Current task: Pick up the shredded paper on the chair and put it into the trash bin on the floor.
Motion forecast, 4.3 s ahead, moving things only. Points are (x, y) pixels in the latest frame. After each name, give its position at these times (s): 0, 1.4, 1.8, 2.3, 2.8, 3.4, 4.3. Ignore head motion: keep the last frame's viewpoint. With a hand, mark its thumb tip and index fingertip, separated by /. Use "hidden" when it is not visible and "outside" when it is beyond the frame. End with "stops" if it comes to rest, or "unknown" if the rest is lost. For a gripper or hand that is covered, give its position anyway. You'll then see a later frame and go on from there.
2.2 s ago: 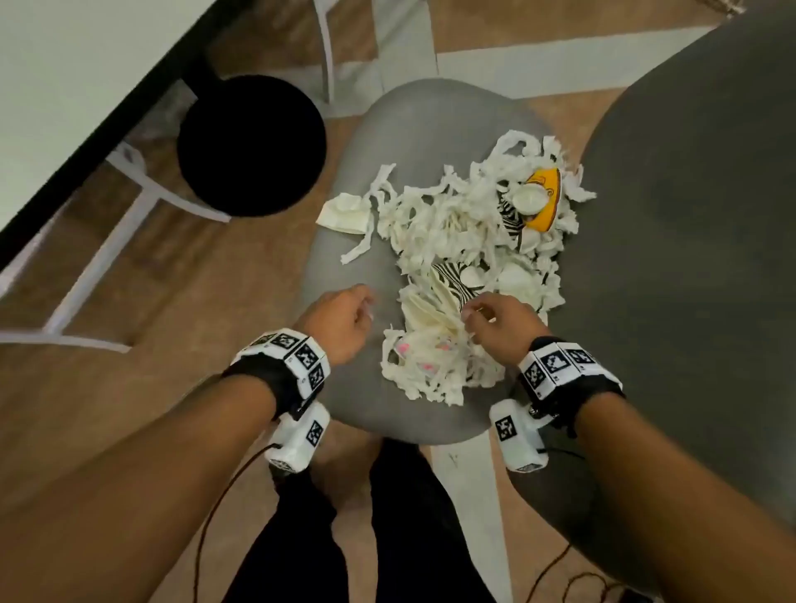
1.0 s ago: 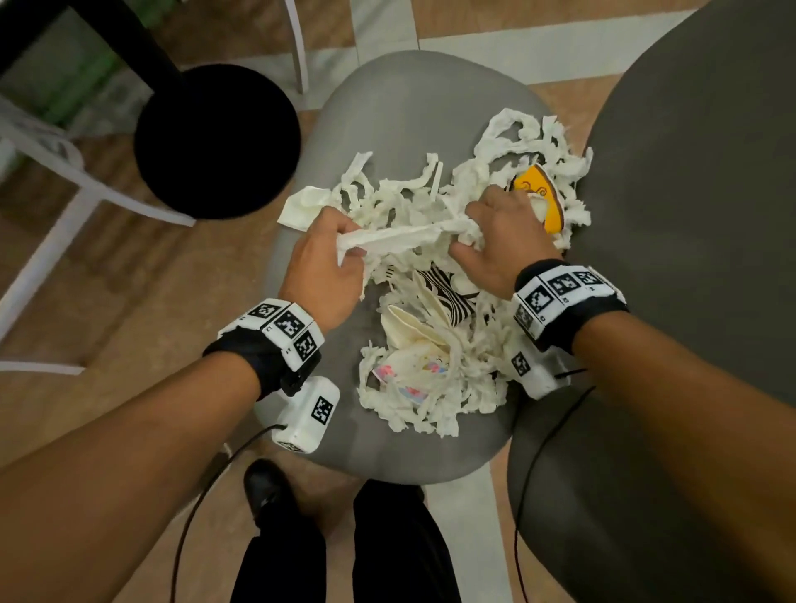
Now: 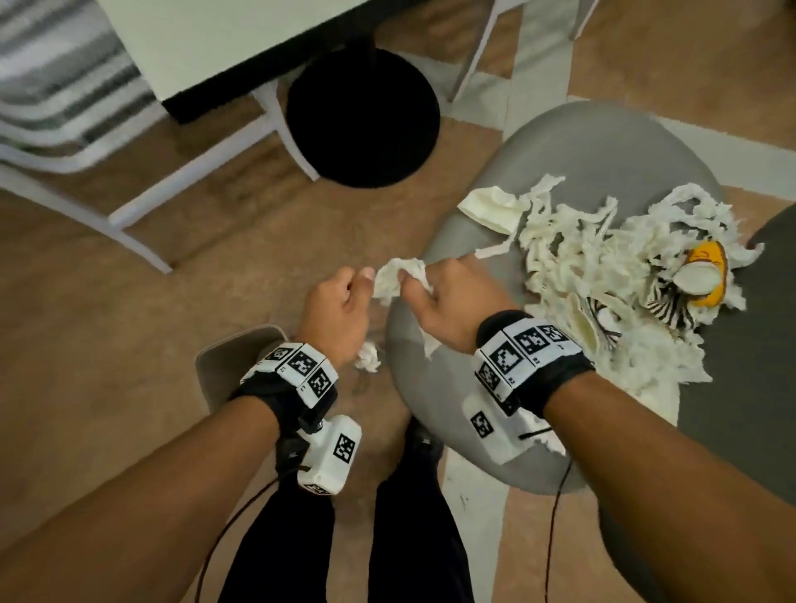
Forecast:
crushed white paper cup: (491, 208) (491, 208) (491, 208) (498, 243) (490, 256) (473, 283) (222, 380)
white shredded paper wad: (570, 236) (570, 236) (570, 236) (565, 241) (545, 250) (582, 242) (273, 360)
left hand: (366, 267)/(360, 304) (329, 308)/(340, 302) (514, 261)/(526, 227) (510, 258)/(510, 232) (515, 276)/(495, 237) (495, 305)/(476, 261) (236, 387)/(217, 375)
right hand: (403, 274)/(441, 309) (378, 294)/(373, 305) (600, 291)/(587, 291) (576, 261)/(596, 222) (574, 248)/(573, 245) (593, 244)/(618, 274) (244, 323)/(263, 335)

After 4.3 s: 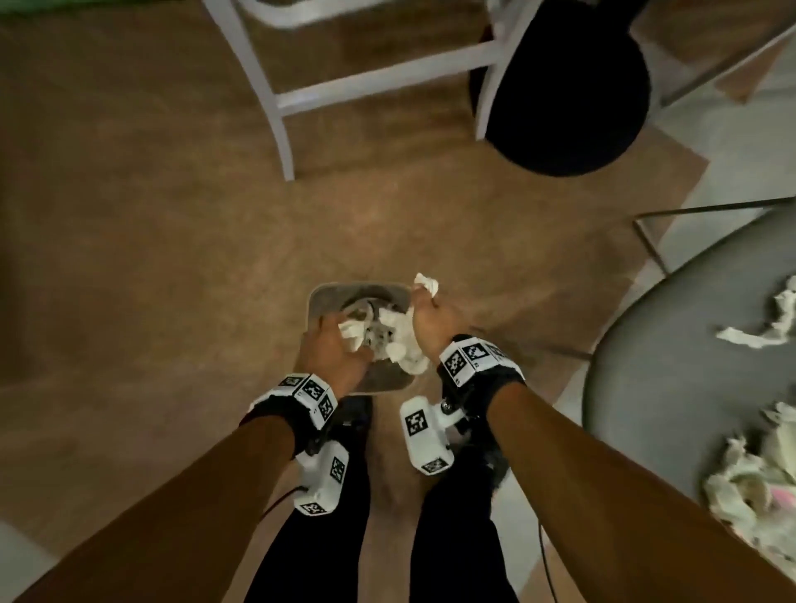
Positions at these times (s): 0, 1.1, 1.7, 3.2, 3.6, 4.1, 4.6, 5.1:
twisted white paper strip: (771, 323) (771, 323) (784, 303) (758, 372) (676, 350) (367, 318) hidden hidden
white shredded paper wad: outside outside outside outside outside (441, 289) (355, 320) hidden
left hand: (368, 348)/(347, 324) (664, 323)/(669, 316) (783, 327)/outside (793, 386)/outside (728, 370)/(696, 373) (386, 352)/(367, 324) (339, 346)/(334, 328) (535, 315)/(542, 314)
right hand: (422, 283)/(422, 302) (756, 361)/(745, 357) outside outside outside (425, 315)/(431, 289) (359, 354)/(378, 317) (584, 330)/(568, 322)

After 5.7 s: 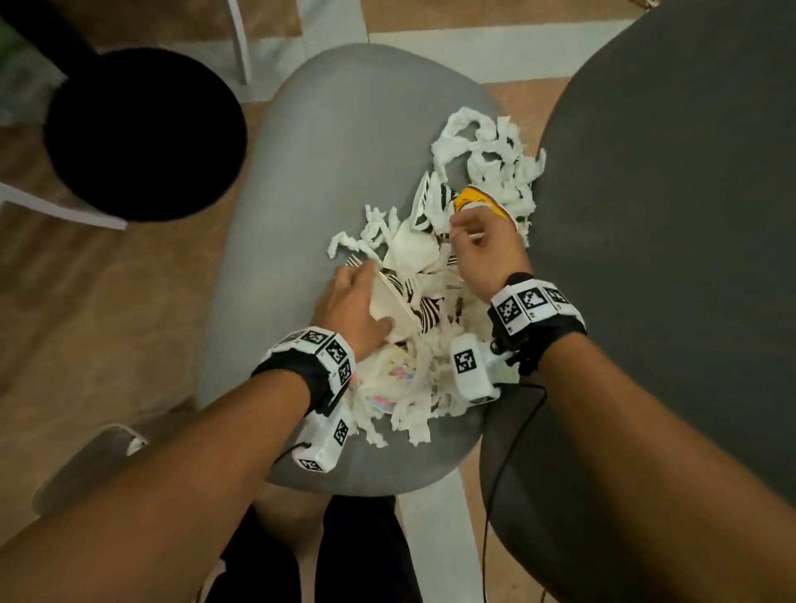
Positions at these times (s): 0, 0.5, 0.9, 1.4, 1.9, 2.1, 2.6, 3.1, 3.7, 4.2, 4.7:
flattened cream paper cup: (392, 305) (374, 326) (381, 323) (246, 331) (58, 516) (55, 532) hidden hidden hidden hidden hidden
crushed orange paper cup: (479, 205) (464, 211) (434, 218) (296, 252) (108, 441) (102, 476) hidden hidden hidden hidden hidden
pink and blue patterned paper cup: (388, 377) (388, 377) (388, 377) (388, 377) (388, 377) (388, 377) (388, 377) (360, 360) (341, 333) (340, 328) (182, 390)
zebra-striped paper cup: (480, 263) (480, 263) (480, 263) (480, 263) (480, 263) (480, 263) (480, 263) (480, 263) (457, 254) (446, 245) (208, 348)
left hand: (393, 321)/(374, 263) (358, 312)/(362, 288) (377, 331)/(374, 289) (213, 322)/(206, 301) outside outside/(8, 539) (98, 470)/(108, 462) (370, 394)/(354, 324) (363, 356)/(327, 303) (366, 353)/(324, 298) (219, 405)/(171, 364)
right hand: (456, 233)/(449, 224) (461, 236)/(471, 198) (423, 251)/(436, 210) (255, 305)/(262, 257) (46, 505)/(61, 454) (51, 534)/(59, 498) (129, 451)/(127, 445) (374, 290)/(362, 285) (454, 274)/(464, 247) (440, 261)/(448, 240) (199, 361)/(207, 337)

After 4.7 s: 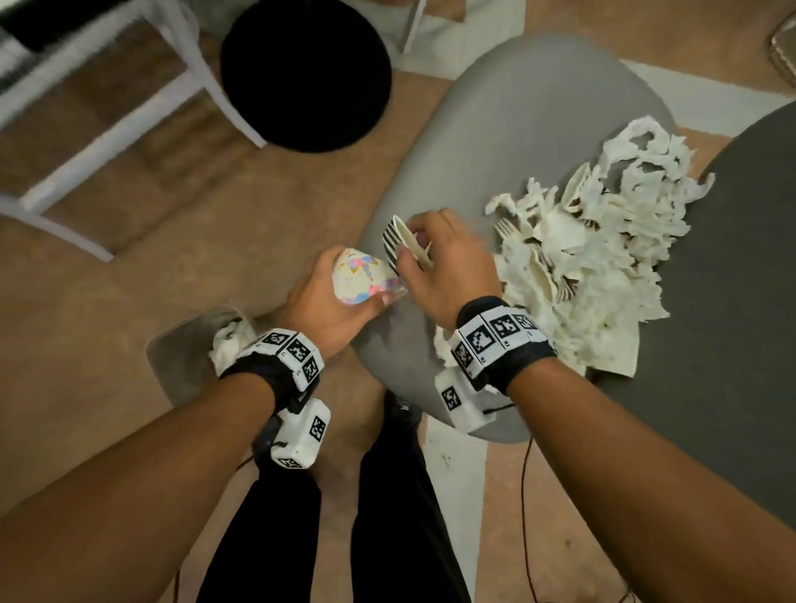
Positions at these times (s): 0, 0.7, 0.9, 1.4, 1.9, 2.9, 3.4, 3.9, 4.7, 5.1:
pink and blue patterned paper cup: (361, 276) (174, 371) (187, 344) hidden hidden hidden hidden hidden hidden hidden
zebra-striped paper cup: (404, 245) (244, 357) stops
white shredded paper strips: (464, 351) (464, 351) (464, 351) (464, 351) (464, 351) (476, 326) (475, 243) (428, 275) (186, 333) (149, 366)
white shredded paper strips: (649, 199) (649, 199) (649, 199) (649, 199) (649, 199) (617, 200) (556, 194) (506, 208) (247, 296) (176, 342)
left hand: (392, 297)/(354, 252) (175, 380)/(149, 358) (183, 366)/(183, 358) (448, 256)/(455, 245) (596, 229)/(604, 209) (466, 313)/(480, 300) (472, 243)/(464, 239) (432, 279)/(427, 282) (196, 327)/(191, 332) (156, 384)/(137, 362)
right hand: (402, 250)/(408, 235) (175, 367)/(204, 347) (224, 341)/(229, 338) (499, 248)/(488, 244) (633, 237)/(661, 204) (644, 200)/(640, 201) (578, 189)/(569, 185) (504, 208)/(506, 230) (232, 281)/(239, 293) (182, 364)/(179, 334)

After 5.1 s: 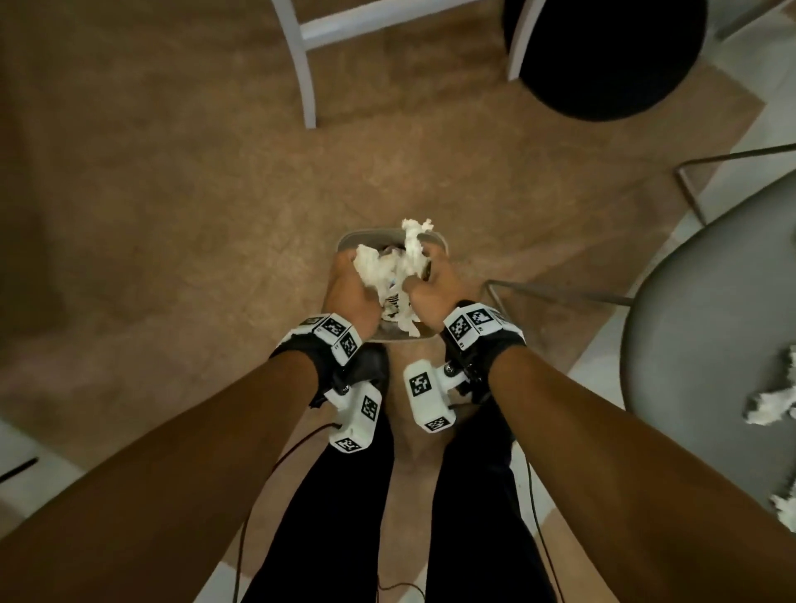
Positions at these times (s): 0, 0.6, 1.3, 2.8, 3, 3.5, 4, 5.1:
twisted white paper strip: (771, 404) (771, 404) (771, 404) outside outside (559, 310) (377, 279) hidden
white shredded paper wad: hidden hidden hidden outside outside (678, 301) (413, 283) hidden
left hand: (370, 288)/(360, 254) (446, 264)/(461, 260) outside outside outside (629, 285)/(596, 337) (372, 307)/(357, 264) outside
right hand: (413, 283)/(416, 248) (483, 295)/(471, 287) outside outside outside (708, 298)/(679, 352) (416, 313)/(437, 273) outside

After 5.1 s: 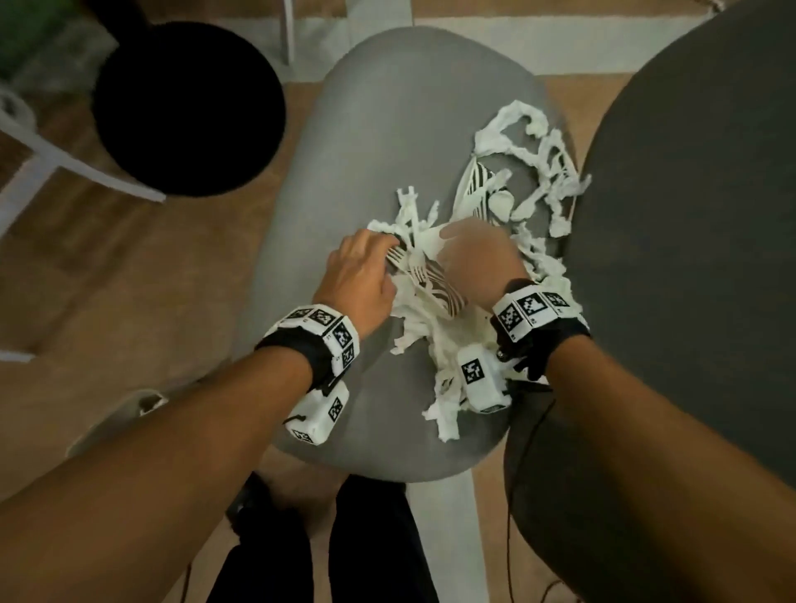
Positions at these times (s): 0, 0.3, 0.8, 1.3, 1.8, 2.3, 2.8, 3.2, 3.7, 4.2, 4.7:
white plastic forks: (398, 256) (394, 258) (387, 261) (380, 265) (292, 301) (111, 449) hidden hidden hidden hidden hidden
flattened white paper cup: (432, 240) (432, 240) (439, 244) (440, 234) (354, 247) (129, 394) (129, 466) hidden hidden hidden hidden
white shredded paper wad: hidden hidden hidden hidden hidden hidden hidden (493, 319) (493, 319) (469, 301) (462, 252)
white shredded paper strips: (413, 317) (413, 317) (413, 317) (413, 317) (413, 317) (413, 317) (413, 317) (413, 317) (413, 317) (413, 317) (409, 364)
left hand: (383, 280)/(393, 245) (416, 285)/(458, 251) (373, 266)/(391, 250) (351, 282)/(360, 259) (254, 320)/(266, 307) (90, 484)/(94, 471) (110, 499)/(110, 473) (129, 421)/(139, 412) (426, 316)/(435, 276) (370, 287)/(372, 277) (400, 322)/(400, 331)
right hand: (455, 246)/(440, 240) (489, 247)/(486, 240) (450, 240)/(471, 225) (451, 233)/(468, 213) (363, 248)/(374, 236) (132, 396)/(144, 377) (168, 465)/(181, 454) (185, 392)/(167, 403) (489, 264)/(479, 265) (487, 301)/(474, 274) (496, 248)/(471, 239)

